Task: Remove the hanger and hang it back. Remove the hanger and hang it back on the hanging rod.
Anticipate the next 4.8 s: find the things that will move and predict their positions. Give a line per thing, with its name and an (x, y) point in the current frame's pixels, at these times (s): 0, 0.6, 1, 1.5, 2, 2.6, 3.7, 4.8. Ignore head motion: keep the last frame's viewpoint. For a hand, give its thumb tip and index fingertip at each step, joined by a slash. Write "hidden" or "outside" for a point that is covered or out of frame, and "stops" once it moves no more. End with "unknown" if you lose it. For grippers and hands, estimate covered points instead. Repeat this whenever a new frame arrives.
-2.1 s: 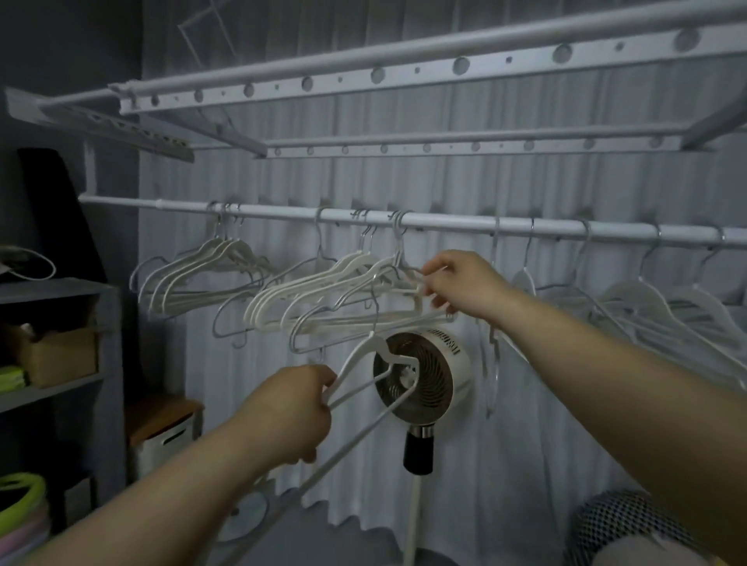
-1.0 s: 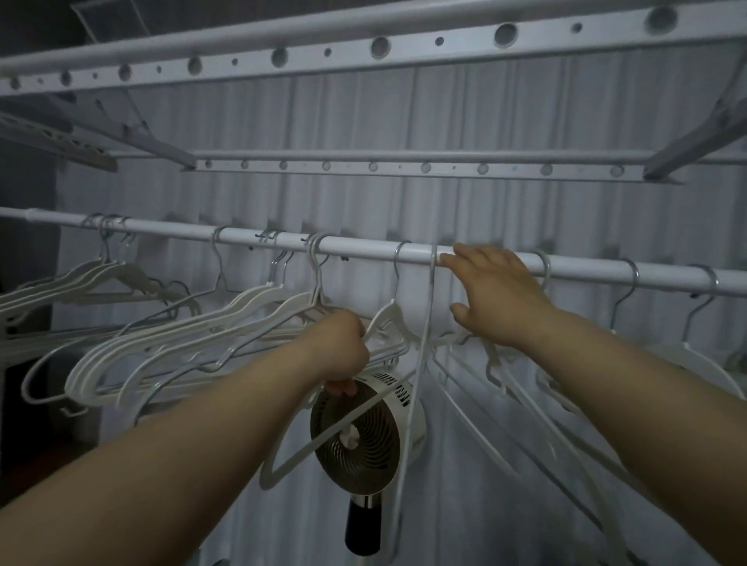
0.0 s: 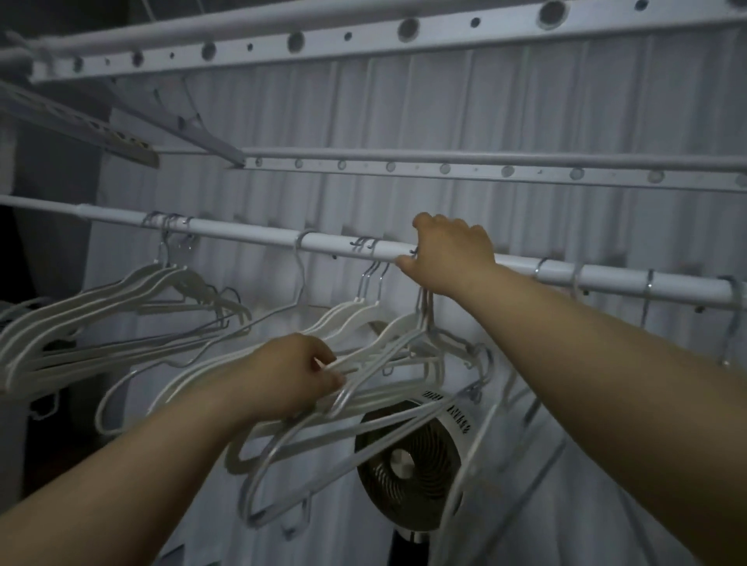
white plastic hanger: (338, 344) (367, 349) (381, 388) (303, 523) outside hidden (320, 522) (405, 398)
bunch of metal and white hangers: (379, 391) (475, 398) (488, 431) (488, 431) (488, 431) (488, 431) hidden hidden
left hand: (350, 374)/(347, 370) (343, 361)/(337, 378) (346, 390)/(341, 403) (222, 519)/(237, 543) unknown
right hand: (397, 254)/(414, 225) (460, 271)/(454, 248) (468, 273)/(457, 240) (394, 337)/(381, 291) (220, 526)/outside outside (470, 321)/(464, 282) (445, 277)/(449, 238)

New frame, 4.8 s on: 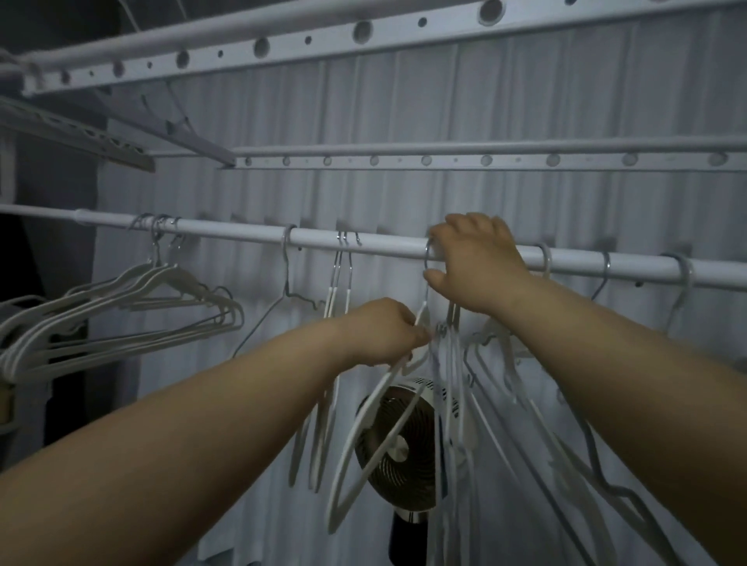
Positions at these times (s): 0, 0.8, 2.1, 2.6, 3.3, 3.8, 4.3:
white plastic hanger: (394, 385) (463, 382) stops
white plastic hanger: (333, 379) (321, 347) (335, 361) (276, 508) hidden hidden hidden
left hand: (431, 325)/(419, 345) (302, 352)/(314, 326) (306, 332)/(313, 328) (193, 471)/(210, 464) outside unknown
right hand: (422, 267)/(426, 230) (434, 262)/(416, 234) (435, 268)/(416, 235) (354, 335)/(336, 290) outside outside outside

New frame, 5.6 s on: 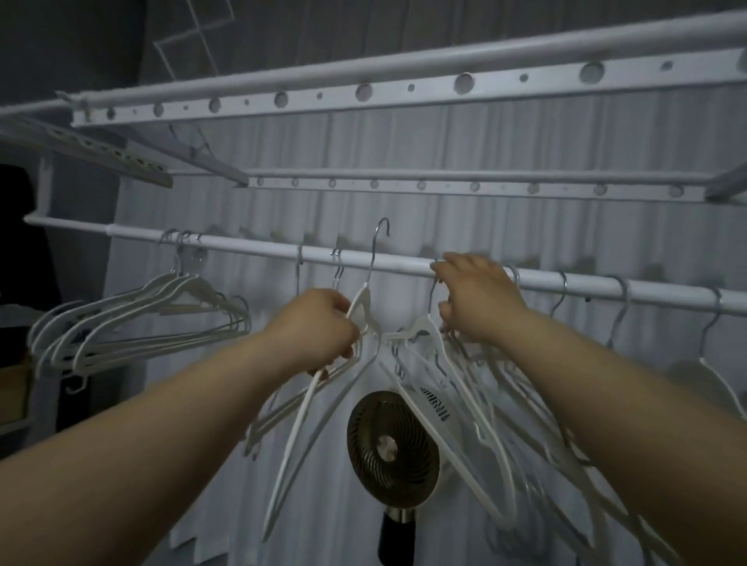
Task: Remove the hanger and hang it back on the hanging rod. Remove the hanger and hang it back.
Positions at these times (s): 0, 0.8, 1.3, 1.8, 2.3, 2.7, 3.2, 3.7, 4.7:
white plastic hanger: (341, 373) (371, 367) (390, 386) stops
white plastic hanger: (306, 376) (306, 376) (306, 376) (281, 336) (291, 332) (321, 339) (305, 448) outside hidden
left hand: (346, 329)/(360, 311) (380, 336)/(381, 326) (296, 343)/(292, 318) (258, 331)/(262, 326) (283, 316)/(274, 322) (305, 327)/(301, 332) (258, 420)/(257, 429) outside outside
right hand: (436, 297)/(425, 259) (419, 290)/(412, 259) (378, 272)/(377, 245) (403, 276)/(402, 255) (401, 280)/(399, 254) (408, 291)/(401, 256) (384, 339)/(368, 296) (209, 390)/(198, 383) (33, 385)/outside

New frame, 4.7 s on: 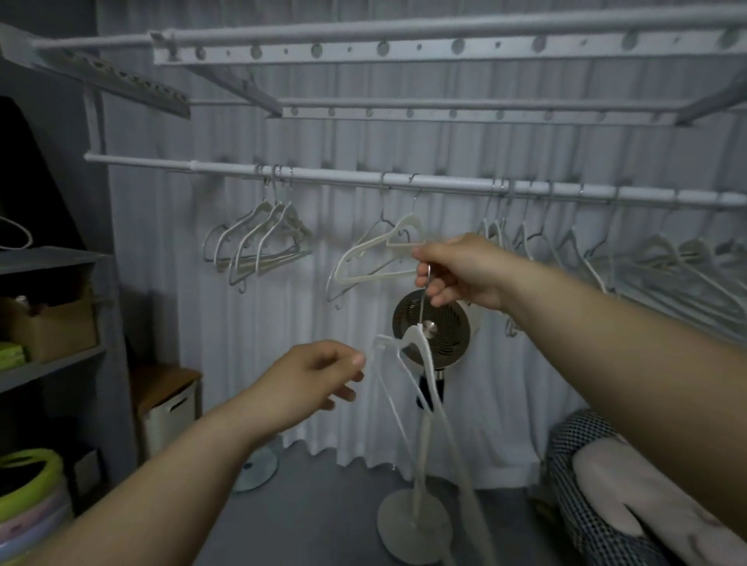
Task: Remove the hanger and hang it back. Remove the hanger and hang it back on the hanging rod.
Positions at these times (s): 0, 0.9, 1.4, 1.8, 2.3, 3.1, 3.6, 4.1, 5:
white plastic hanger: (423, 403) (425, 315) (454, 248) (456, 247) (466, 252) stops
white plastic hanger: (385, 251) (385, 251) (385, 251) (385, 251) (385, 251) (410, 247) (404, 272) (377, 304) (329, 414)
left hand: (367, 347)/(376, 358) (411, 309)/(419, 300) (438, 237)/(440, 226) (442, 233)/(443, 222) (458, 222)/(449, 219) (393, 247)/(396, 244) (388, 268)/(394, 260) (342, 300)/(351, 303) (288, 341)/(272, 342)
right hand: (404, 249)/(415, 270) (478, 226)/(471, 231) (506, 208)/(506, 184) (502, 208)/(497, 182) (493, 206)/(491, 176) (469, 198)/(469, 181) (455, 203)/(453, 171) (400, 231)/(390, 222) (326, 278)/(327, 282)

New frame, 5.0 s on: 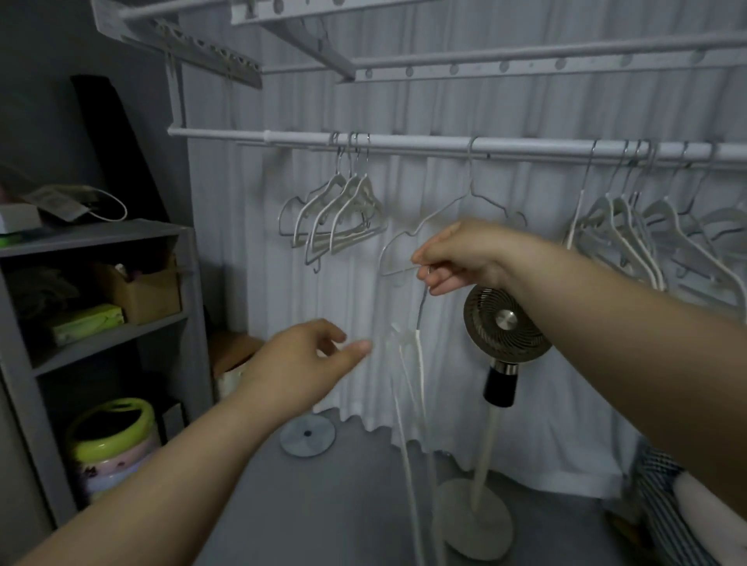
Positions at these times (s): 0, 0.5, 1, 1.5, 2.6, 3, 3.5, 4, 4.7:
white plastic hanger: (414, 420) (438, 330) (494, 238) (532, 220) hidden hidden hidden hidden (514, 218)
white plastic hanger: (356, 212) (356, 212) (356, 212) (356, 212) (356, 212) (347, 210) (363, 204) (367, 228) (352, 281)
gray metal wire hanger: (449, 228) (449, 228) (449, 228) (449, 228) (459, 243) (471, 251) stops
left hand: (370, 333)/(350, 330) (409, 328)/(408, 350) (474, 238)/(469, 251) (511, 215)/(507, 224) (349, 199)/(343, 179) (324, 232)/(326, 213) (333, 183)/(339, 176) (347, 202)/(355, 202) (282, 264)/(293, 254)
right hand: (412, 260)/(415, 265) (474, 224)/(472, 227) (565, 182)/(561, 152) (578, 173)/(579, 136) (431, 151)/(429, 117) (428, 158)/(427, 136) (425, 160)/(425, 134) (420, 171)/(415, 137) (377, 201)/(383, 211)

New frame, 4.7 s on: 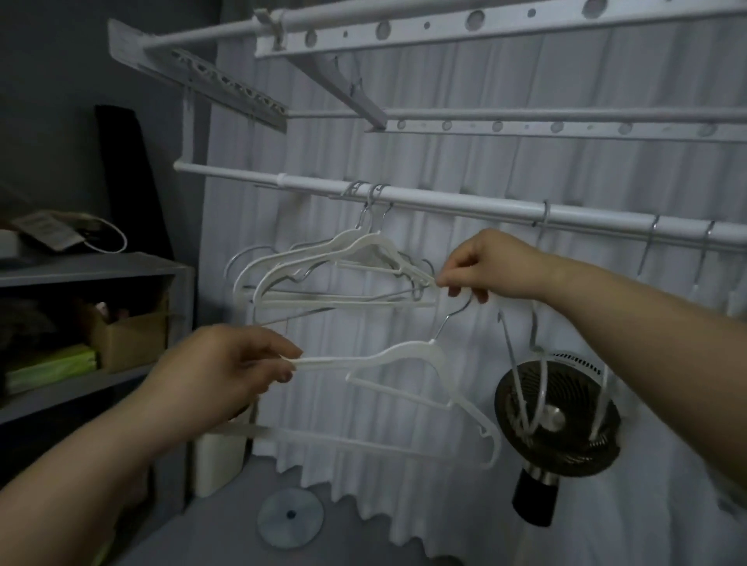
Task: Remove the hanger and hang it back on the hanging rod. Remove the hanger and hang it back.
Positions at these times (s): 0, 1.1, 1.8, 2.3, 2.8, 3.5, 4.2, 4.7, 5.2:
white plastic hanger: (385, 397) (381, 497) (362, 318) (412, 269) (447, 286) (439, 286) stops
white plastic hanger: (344, 271) (344, 271) (344, 271) (344, 271) (344, 271) (355, 275) (365, 275) (397, 290) (340, 336)
left hand: (285, 368)/(302, 363) (391, 473)/(404, 403) (370, 312)/(386, 310) (429, 252)/(439, 257) (462, 269)/(465, 275) (368, 259)/(366, 236) (332, 256)/(330, 261) (367, 262)/(367, 264) (297, 307)/(301, 307)
right hand: (429, 280)/(438, 294) (412, 290)/(418, 297) (463, 235)/(470, 234) (529, 219)/(527, 206) (529, 222)/(527, 204) (463, 214)/(466, 190) (480, 217)/(473, 194) (472, 225)/(468, 188) (417, 256)/(410, 217)

